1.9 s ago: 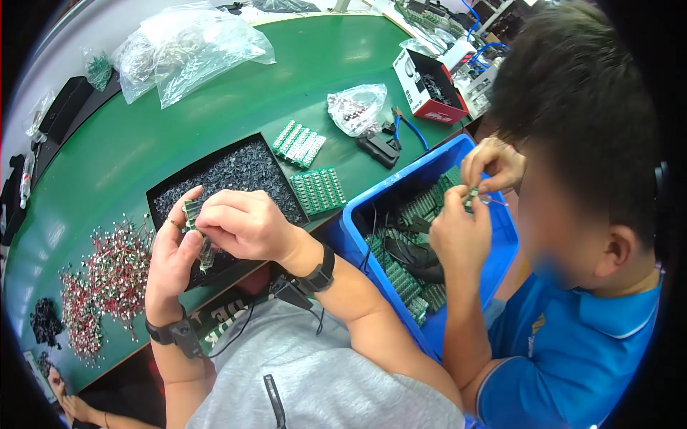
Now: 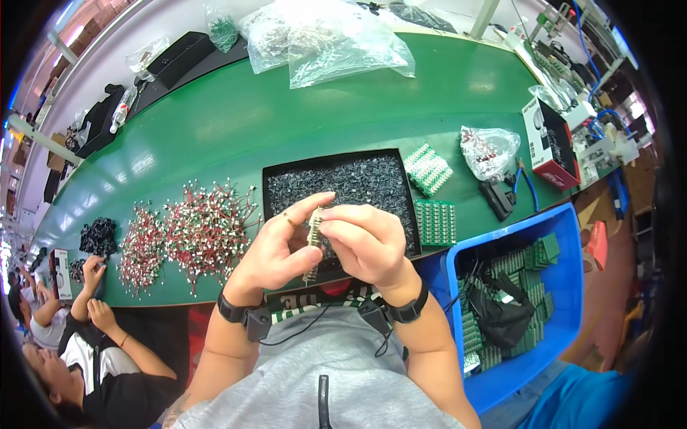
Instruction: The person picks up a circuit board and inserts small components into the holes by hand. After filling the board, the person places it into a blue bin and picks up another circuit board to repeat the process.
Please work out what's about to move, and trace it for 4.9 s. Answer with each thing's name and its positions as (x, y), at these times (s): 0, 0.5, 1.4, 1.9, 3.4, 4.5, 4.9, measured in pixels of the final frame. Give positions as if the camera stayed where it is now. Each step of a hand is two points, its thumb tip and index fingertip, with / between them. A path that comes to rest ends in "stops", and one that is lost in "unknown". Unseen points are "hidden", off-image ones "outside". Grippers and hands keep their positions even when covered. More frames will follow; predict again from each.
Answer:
green circuit board with metal pins: (313, 238) (312, 246) (306, 241) (308, 245) (299, 238) (304, 233) (310, 233)
left hand: (321, 250)/(326, 192) (317, 256)/(333, 198) (304, 251)/(328, 203) (311, 252)/(330, 197) (286, 230)/(319, 191) (300, 264)/(313, 186) (314, 276)/(320, 193)
right hand: (329, 226)/(330, 220) (325, 226)/(327, 221) (331, 225)/(331, 218) (325, 220)/(326, 216) (334, 205)/(335, 196) (338, 209)/(331, 203) (345, 213)/(334, 209)

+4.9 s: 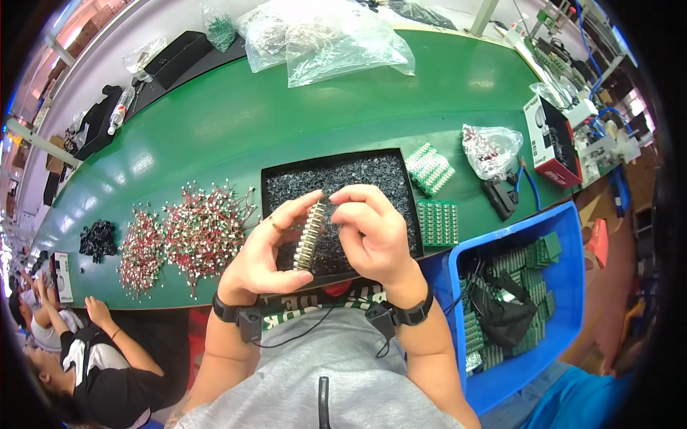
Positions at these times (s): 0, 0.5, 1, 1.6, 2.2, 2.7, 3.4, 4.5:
left hand: (314, 280)/(319, 195) (312, 277)/(317, 193) (299, 284)/(311, 195) (307, 283)/(309, 191) (302, 279)/(305, 186) (304, 279)/(304, 185) (313, 275)/(308, 185) (312, 270)/(308, 181)
right hand: (345, 215)/(334, 212) (350, 209)/(339, 200) (328, 214)/(330, 209) (328, 215)/(330, 210) (329, 221)/(331, 214) (327, 228)/(330, 222) (322, 230)/(323, 225) (325, 230)/(328, 226)

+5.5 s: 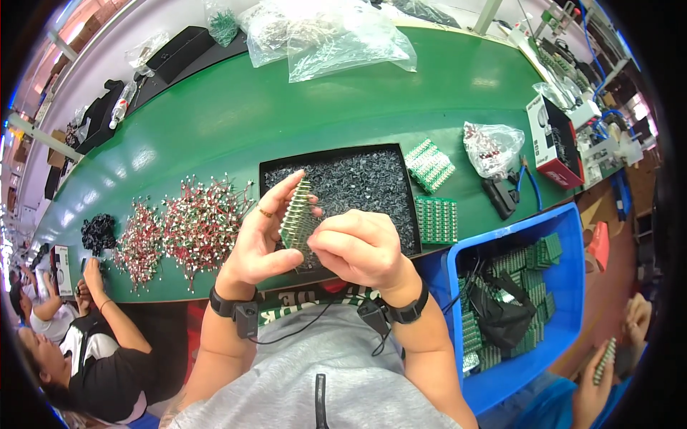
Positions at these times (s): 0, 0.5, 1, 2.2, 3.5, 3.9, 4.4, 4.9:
right hand: (315, 243)/(314, 240) (319, 236)/(314, 231) (314, 234)/(314, 229) (314, 222)/(315, 216) (316, 211)/(319, 207) (321, 208)/(323, 206) (317, 210)/(318, 204) (323, 205)/(327, 201)

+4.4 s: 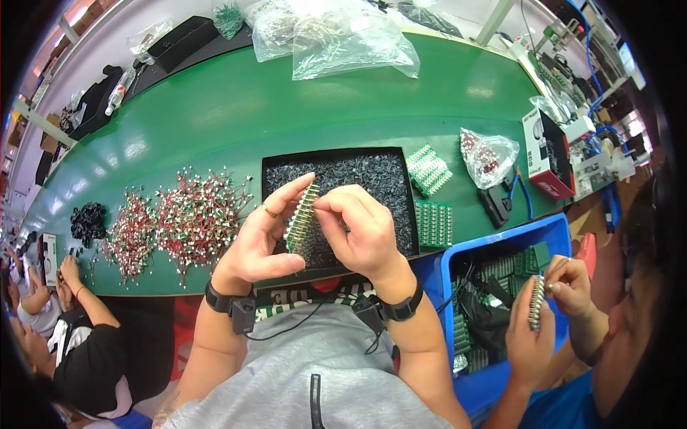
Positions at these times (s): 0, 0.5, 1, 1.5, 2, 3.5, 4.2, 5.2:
green circuit board with metal pins: (302, 220) (305, 223) (298, 224) (299, 227) (303, 228) (294, 222) (288, 219) (289, 218)
left hand: (303, 266)/(306, 176) (304, 268)/(306, 177) (290, 262)/(295, 179) (297, 261)/(297, 174) (300, 265)/(297, 178) (297, 258)/(290, 170) (295, 254)/(288, 169) (292, 251)/(288, 172)

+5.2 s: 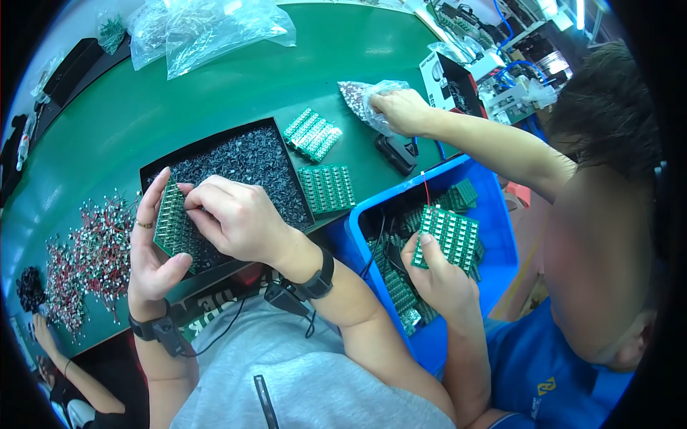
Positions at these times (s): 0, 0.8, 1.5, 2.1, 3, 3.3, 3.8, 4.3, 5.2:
green circuit board with metal pins: (173, 222) (173, 218) (171, 214) (182, 220) (187, 215) (178, 221) (182, 222) (174, 217) (170, 216)
left hand: (183, 256)/(165, 175) (190, 251)/(164, 170) (196, 248)/(164, 167) (198, 259)/(172, 172) (200, 255)/(177, 172) (189, 259)/(169, 172) (195, 260)/(181, 172) (190, 250)/(162, 169) (179, 253)/(160, 168)
right hand: (193, 210)/(195, 205) (191, 212)/(193, 208) (195, 217)/(194, 212) (198, 203)/(196, 195) (199, 210)/(198, 207) (196, 206)/(195, 198) (200, 205)/(201, 202) (191, 216)/(198, 211) (190, 226)/(192, 221)

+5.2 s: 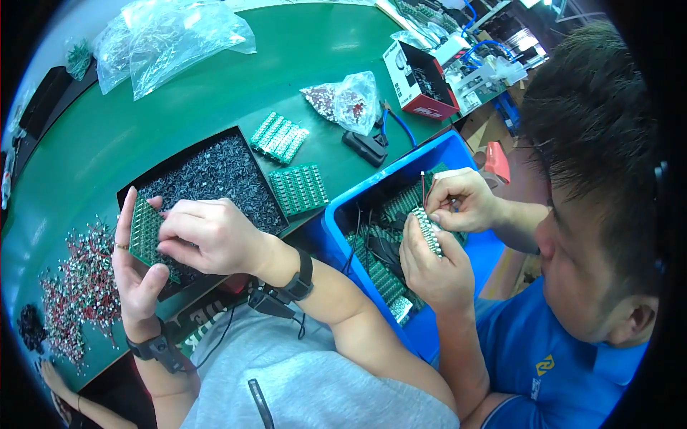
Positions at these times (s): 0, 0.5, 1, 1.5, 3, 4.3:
left hand: (161, 270)/(135, 190) (174, 261)/(140, 188) (165, 257)/(133, 188) (158, 254)/(123, 190) (146, 247)/(121, 188) (139, 251)/(126, 187)
right hand: (169, 242)/(170, 238) (173, 249)/(175, 243) (170, 253)/(173, 245) (169, 245)/(176, 243) (172, 262)/(172, 253) (175, 250)/(169, 244)

